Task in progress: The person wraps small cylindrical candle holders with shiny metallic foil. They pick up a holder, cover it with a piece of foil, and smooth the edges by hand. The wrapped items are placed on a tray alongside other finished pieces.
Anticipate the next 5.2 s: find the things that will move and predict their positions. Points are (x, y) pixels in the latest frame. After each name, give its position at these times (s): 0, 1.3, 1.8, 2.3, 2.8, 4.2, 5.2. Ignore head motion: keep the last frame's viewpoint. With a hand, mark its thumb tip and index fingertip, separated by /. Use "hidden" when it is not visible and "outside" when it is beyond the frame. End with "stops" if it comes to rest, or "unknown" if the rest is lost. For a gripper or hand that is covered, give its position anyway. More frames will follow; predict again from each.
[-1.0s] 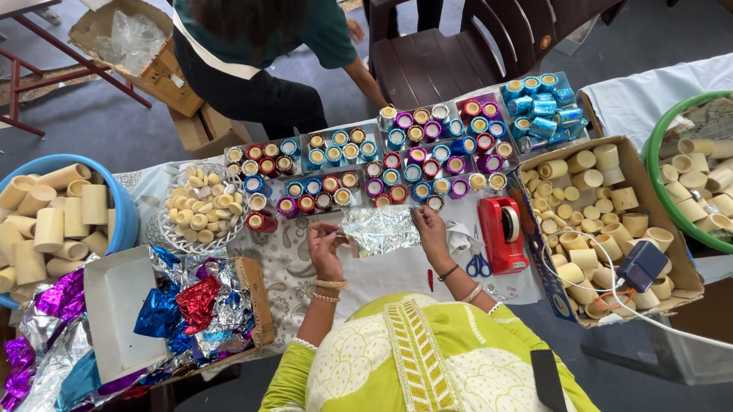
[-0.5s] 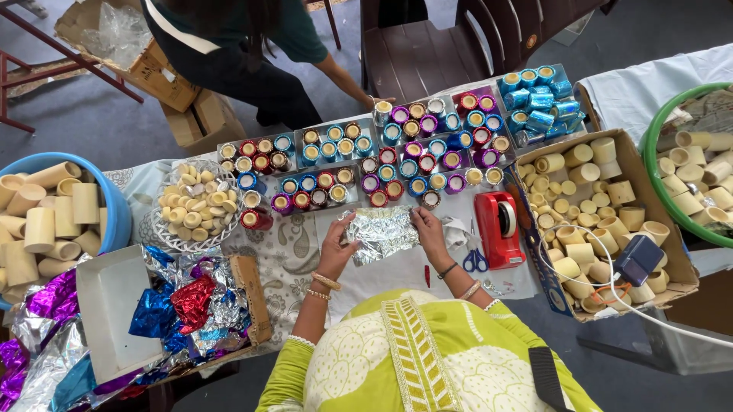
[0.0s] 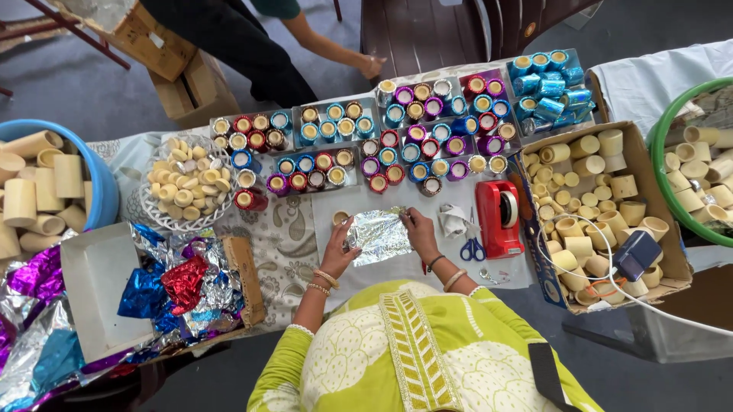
small wooden cylindrical candle holder: (340, 219) (324, 205) (367, 235) (366, 234) (357, 234) (367, 238) (378, 256)
left hand: (360, 251)/(354, 217) (342, 218)/(328, 201) (381, 241)/(366, 232) (375, 240)/(360, 228) (360, 249)/(346, 241) (377, 247)/(376, 228) (380, 257)/(377, 233)
right hand: (402, 215)/(405, 216) (397, 224)/(396, 219) (398, 224)/(396, 216) (394, 230)/(392, 215) (377, 246)/(372, 228) (373, 241)/(376, 229) (380, 238)/(376, 230)

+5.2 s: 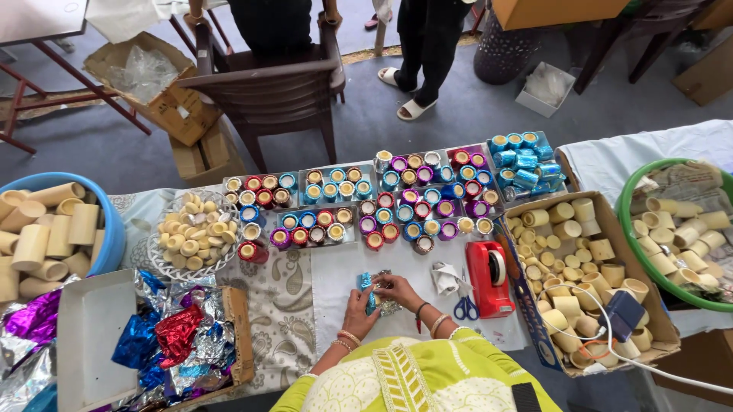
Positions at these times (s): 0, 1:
left hand: (375, 309)/(373, 284) (374, 300)/(352, 283)
right hand: (375, 290)/(371, 282) (398, 285)/(395, 276)

